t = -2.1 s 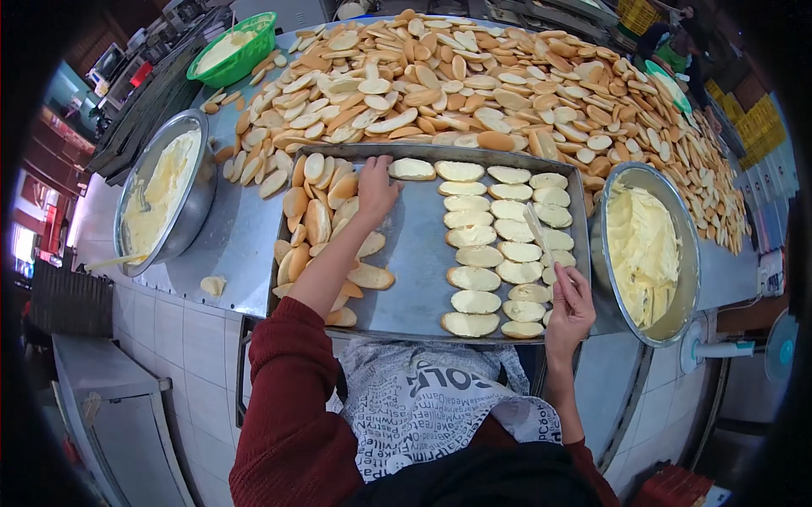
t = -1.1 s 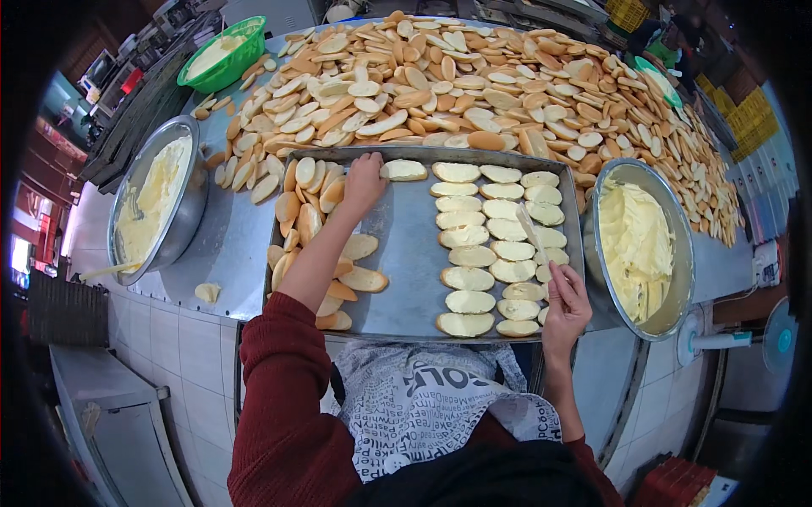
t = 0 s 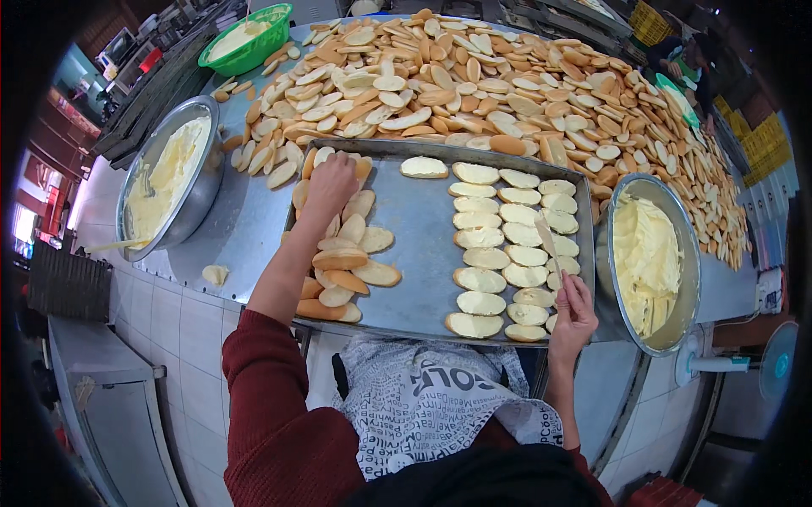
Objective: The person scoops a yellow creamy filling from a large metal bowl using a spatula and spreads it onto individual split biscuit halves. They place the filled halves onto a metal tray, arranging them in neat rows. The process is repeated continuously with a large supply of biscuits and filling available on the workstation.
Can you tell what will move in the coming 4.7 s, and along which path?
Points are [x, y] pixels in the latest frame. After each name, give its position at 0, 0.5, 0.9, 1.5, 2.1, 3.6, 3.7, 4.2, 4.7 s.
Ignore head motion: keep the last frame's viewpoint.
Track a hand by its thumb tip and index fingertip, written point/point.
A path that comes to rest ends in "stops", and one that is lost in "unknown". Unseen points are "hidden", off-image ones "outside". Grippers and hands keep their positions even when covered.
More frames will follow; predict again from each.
translucent plastic spatula: [549, 248] [548, 248] [545, 247] [505, 244] [478, 230] [501, 198] [498, 212] [478, 269] [489, 275]
oval biscuit half: [358, 172] [359, 146] [370, 156] [454, 209] [465, 231] [454, 233] [444, 224] [425, 213] [414, 207]
left hand: [356, 179]/[348, 172] [368, 151]/[356, 136] [372, 168]/[362, 157] [436, 203]/[459, 199] [444, 218]/[465, 213] [441, 233]/[444, 202] [433, 228]/[435, 199] [419, 223]/[415, 196] [405, 213]/[397, 194]
right hand: [561, 291]/[566, 272] [557, 290]/[563, 271] [554, 287]/[559, 270] [513, 279]/[513, 259] [495, 267]/[492, 245] [531, 251]/[521, 220] [531, 263]/[521, 233] [527, 313]/[508, 280] [530, 317]/[514, 287]

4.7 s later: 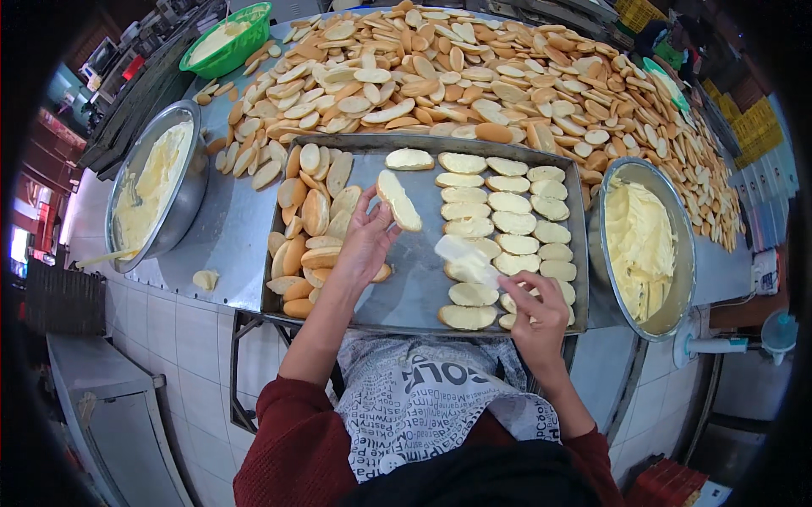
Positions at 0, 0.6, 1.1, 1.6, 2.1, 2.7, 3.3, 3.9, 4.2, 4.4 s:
translucent plastic spatula: [478, 266] [508, 256] [566, 262] [608, 267] [636, 270] [638, 245] [622, 219] [627, 274] [629, 266] [639, 265]
oval biscuit half: [398, 200] [407, 175] stops
oval biscuit half: [339, 172] [339, 172] [339, 162] [340, 153] [345, 157] [390, 163] [454, 202] stops
left hand: [390, 206]/[381, 188] [398, 187]/[382, 174] [374, 177]/[360, 159] [339, 165]/[333, 148] [333, 148]/[340, 150] [361, 166]/[377, 160] [411, 206]/[424, 191] [403, 207]/[410, 191] [401, 203]/[412, 193] [398, 202]/[411, 193]
right hand: [523, 307]/[505, 277] [540, 299]/[532, 272] [582, 287]/[585, 266] [642, 273]/[638, 264] [648, 279]/[642, 271] [649, 271]/[646, 260] [627, 253]/[629, 235] [638, 284]/[632, 276] [638, 278]/[632, 267] [645, 276]/[640, 266]

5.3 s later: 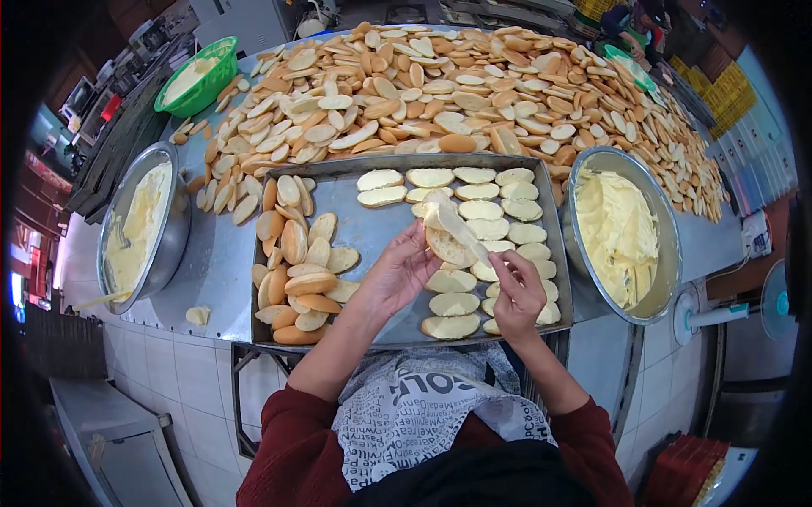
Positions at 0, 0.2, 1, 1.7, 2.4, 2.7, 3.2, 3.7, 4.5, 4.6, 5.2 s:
translucent plastic spatula: [466, 236] [465, 241] [467, 266] [451, 255] [473, 269] [482, 258] [481, 255] [479, 255] [489, 250] [485, 245] [440, 216]
oval biscuit half: [447, 238] [426, 224] [417, 220] [394, 221] [365, 223] [373, 219] [386, 212] stops
oval biscuit half: [322, 229] [322, 229] [322, 229] [322, 229] [322, 229] [322, 229] [322, 229] [325, 216] [318, 129] [340, 156] [421, 231]
left hand: [421, 231]/[436, 217] [406, 222]/[421, 209] [400, 221]/[403, 205] [385, 223]/[382, 205] [362, 229]/[348, 208] [374, 231]/[359, 211] [373, 222]/[353, 200] [332, 226]/[315, 207] [318, 135]/[304, 120] [336, 157]/[329, 142] [394, 218]/[417, 208]
right hand: [506, 282]/[493, 254] [520, 291]/[504, 262] [515, 306]/[496, 281] [505, 295]/[481, 265] [516, 303]/[498, 278] [523, 294]/[511, 270] [518, 290]/[511, 270] [512, 286]/[506, 268] [514, 282]/[510, 265] [508, 281]/[505, 263] [462, 256]/[460, 233]

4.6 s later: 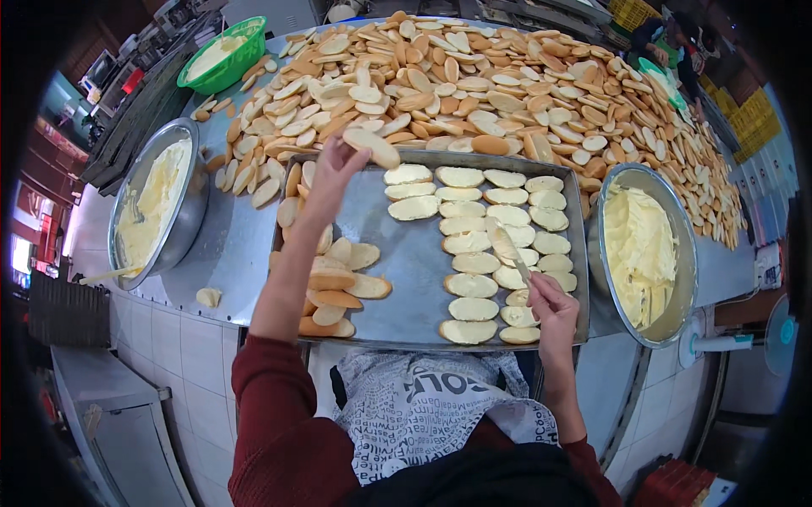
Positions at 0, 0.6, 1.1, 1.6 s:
translucent plastic spatula: [511, 252] [471, 220] [496, 247] [464, 277]
oval biscuit half: [372, 147] [452, 237] [414, 217] [414, 218]
left hand: [367, 148]/[360, 131] [426, 218]/[448, 210] [395, 212]/[415, 196] [400, 213]/[410, 191]
right hand: [531, 291]/[530, 273] [490, 262]/[491, 239] [535, 296]/[522, 265] [525, 321]/[502, 290]

